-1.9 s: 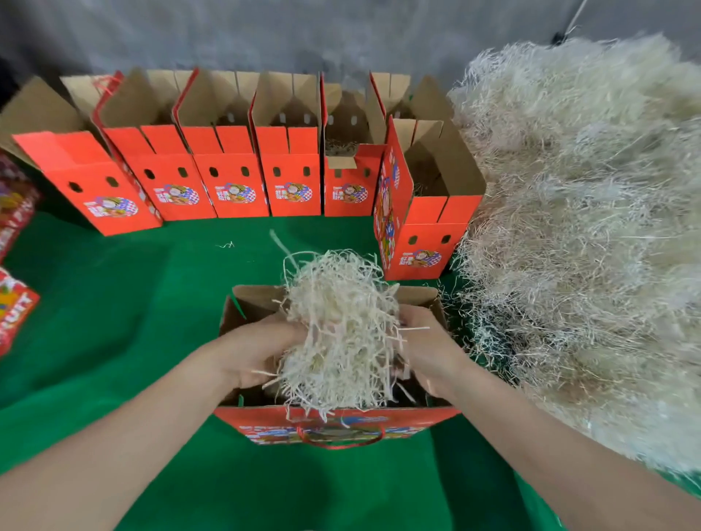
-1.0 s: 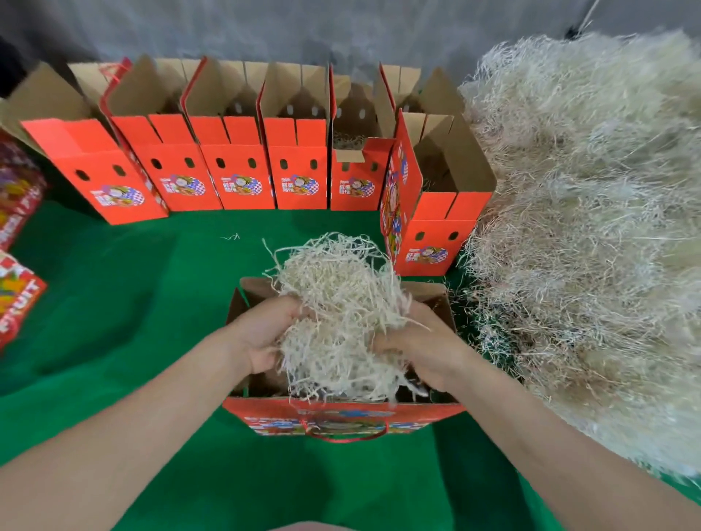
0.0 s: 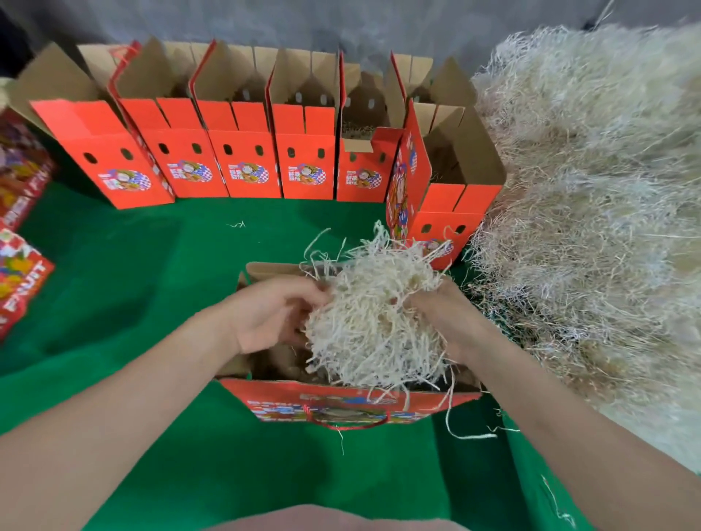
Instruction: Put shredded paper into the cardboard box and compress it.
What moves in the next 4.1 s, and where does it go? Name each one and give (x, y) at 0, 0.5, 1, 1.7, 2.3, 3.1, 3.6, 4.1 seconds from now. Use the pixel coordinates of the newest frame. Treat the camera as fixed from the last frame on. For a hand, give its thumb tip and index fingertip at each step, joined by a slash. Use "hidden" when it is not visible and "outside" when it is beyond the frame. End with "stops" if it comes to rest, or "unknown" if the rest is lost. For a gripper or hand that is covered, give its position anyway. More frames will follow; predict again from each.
bunch of shredded paper: (375, 315) (356, 321) (361, 318) (354, 314) (353, 315) (357, 263) (357, 350) (353, 364)
left hand: (339, 322)/(336, 308) (315, 311)/(322, 293) (297, 294)/(294, 264) (298, 303)/(297, 282) (307, 307)/(281, 274) (268, 238)/(271, 230) (293, 343)/(290, 351) (289, 341)/(289, 352)
right hand: (389, 306)/(407, 281) (372, 322)/(369, 304) (386, 311)/(392, 296) (383, 306)/(385, 293) (391, 293)/(379, 281) (471, 281)/(425, 239) (390, 335)/(404, 349) (391, 336)/(390, 349)

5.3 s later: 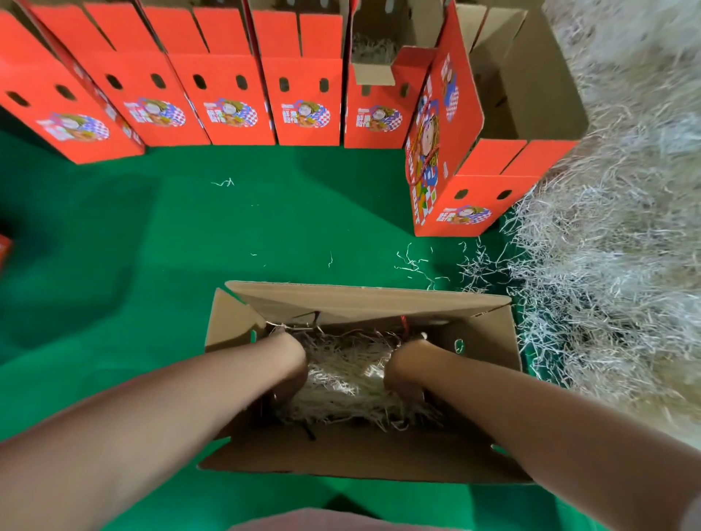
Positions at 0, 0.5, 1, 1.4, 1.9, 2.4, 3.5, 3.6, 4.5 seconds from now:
red cardboard fruit box: (361, 381) (361, 381) (361, 381) (361, 381) (361, 381) (361, 381) (368, 375) (369, 371) (350, 266)
bunch of shredded paper: (348, 378) (349, 371) (355, 377) (357, 378) (351, 394) (348, 379) (357, 402) stops
left hand: (286, 399)/(278, 384) (299, 404)/(322, 390) (317, 383)/(318, 380) (307, 397)/(332, 386) (287, 328)/(295, 338) (284, 389)/(284, 378) (319, 346)/(306, 336) (319, 347)/(317, 316) (287, 275)/(295, 292)
right hand: (414, 390)/(396, 381) (397, 398)/(374, 388) (390, 370)/(375, 364) (401, 369)/(386, 361) (325, 384)/(289, 380) (390, 395)/(366, 392) (399, 340)/(403, 324) (423, 315)/(418, 269) (387, 250)/(398, 262)

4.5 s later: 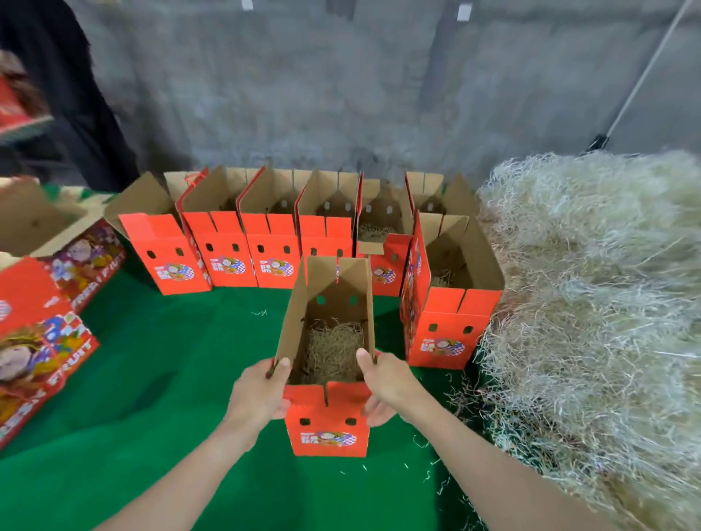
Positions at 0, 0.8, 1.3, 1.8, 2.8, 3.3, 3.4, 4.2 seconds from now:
red cardboard fruit box: (329, 356) (387, 287) (392, 290) (375, 277) stops
red cardboard fruit box: (33, 345) (33, 345) (33, 345) outside (63, 392) (310, 444) (334, 450) (413, 403)
left hand: (287, 358)/(289, 368) (359, 281)/(357, 265) (361, 283)/(357, 273) outside (65, 318)/(58, 260) (265, 356)/(250, 360) (296, 358)/(299, 350) (459, 350)/(454, 341)
right hand: (356, 349)/(371, 366) (400, 309)/(387, 272) (392, 314)/(386, 282) (246, 294)/(255, 272) (130, 357)/(128, 357) (364, 372)/(383, 372) (400, 363)/(401, 360) (626, 413)/outside

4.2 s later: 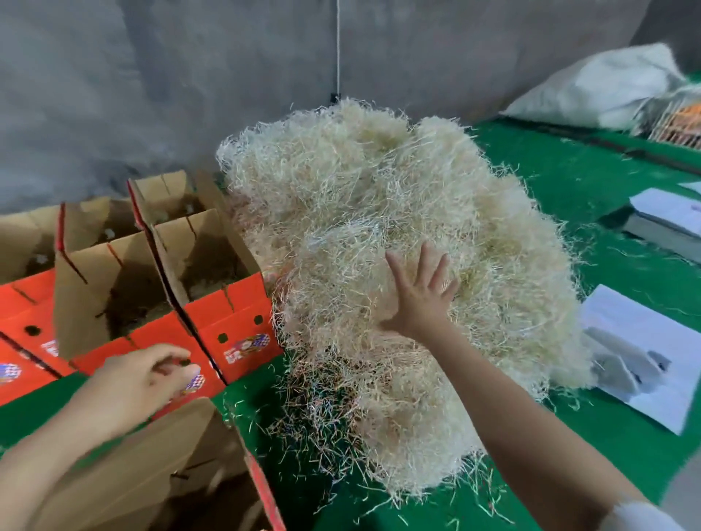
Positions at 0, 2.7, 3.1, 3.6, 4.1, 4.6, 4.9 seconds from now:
bunch of shredded paper: hidden (251, 253) (232, 219) (212, 184) (243, 213) (223, 190) (188, 145)
right hand: (375, 326)/(392, 249) (312, 286)/(307, 226) unknown

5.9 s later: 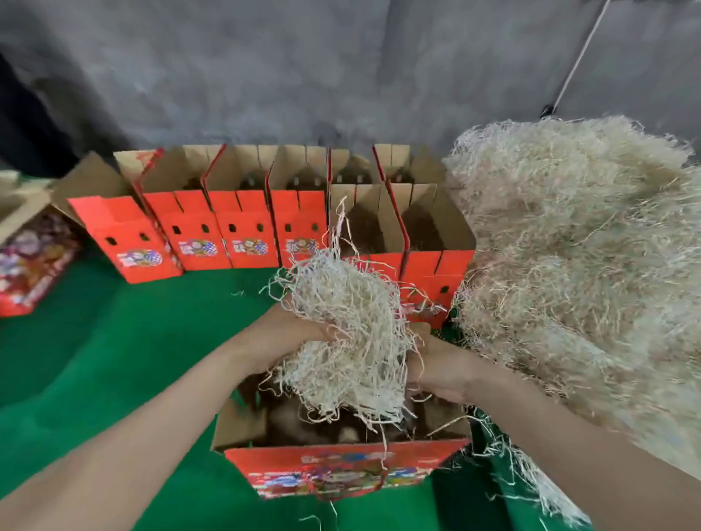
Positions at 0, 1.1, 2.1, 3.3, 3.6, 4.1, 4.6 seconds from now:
bunch of shredded paper: (345, 334) (319, 374) (337, 370) (340, 383) (340, 390) (349, 384) (337, 384)
left hand: (339, 341)/(332, 316) (328, 386)/(328, 360) (308, 368)/(309, 345) (305, 365)/(265, 343) (331, 353)/(308, 352) (295, 376)/(286, 342) (291, 356)/(264, 345)
right hand: (393, 398)/(364, 355) (371, 388)/(372, 363) (376, 376)/(370, 332) (428, 392)/(409, 358) (352, 390)/(357, 370) (393, 366)/(393, 370) (391, 371)/(415, 339)

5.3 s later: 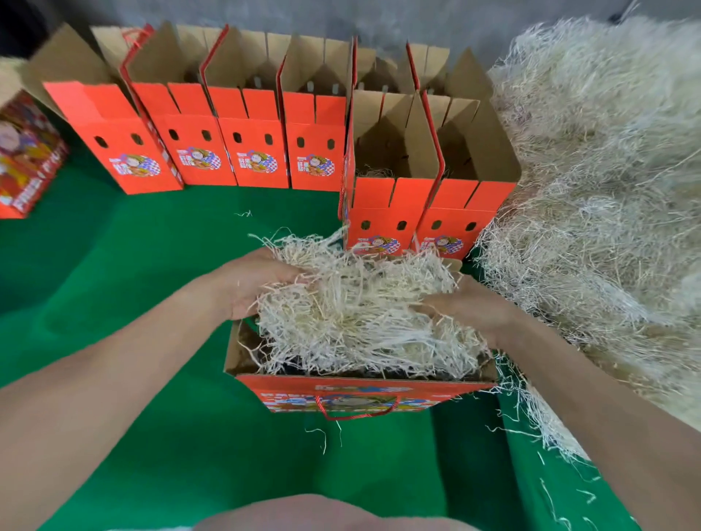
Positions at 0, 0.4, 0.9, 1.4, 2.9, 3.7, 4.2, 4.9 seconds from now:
bunch of shredded paper: (367, 312) (366, 311) (363, 322) (366, 323) (367, 336) (347, 361) (341, 354) (348, 356)
left hand: (323, 282)/(292, 267) (337, 268)/(302, 270) (349, 346)/(343, 315) (293, 351)/(284, 295) (293, 346)/(291, 341) (323, 337)/(317, 342) (323, 341)/(322, 335) (277, 362)/(273, 367)
right hand: (406, 302)/(431, 273) (403, 316)/(398, 288) (362, 363)/(367, 316) (413, 340)/(420, 308) (407, 320)/(415, 291) (380, 347)/(376, 333) (358, 320)/(372, 330) (400, 334)/(398, 338)

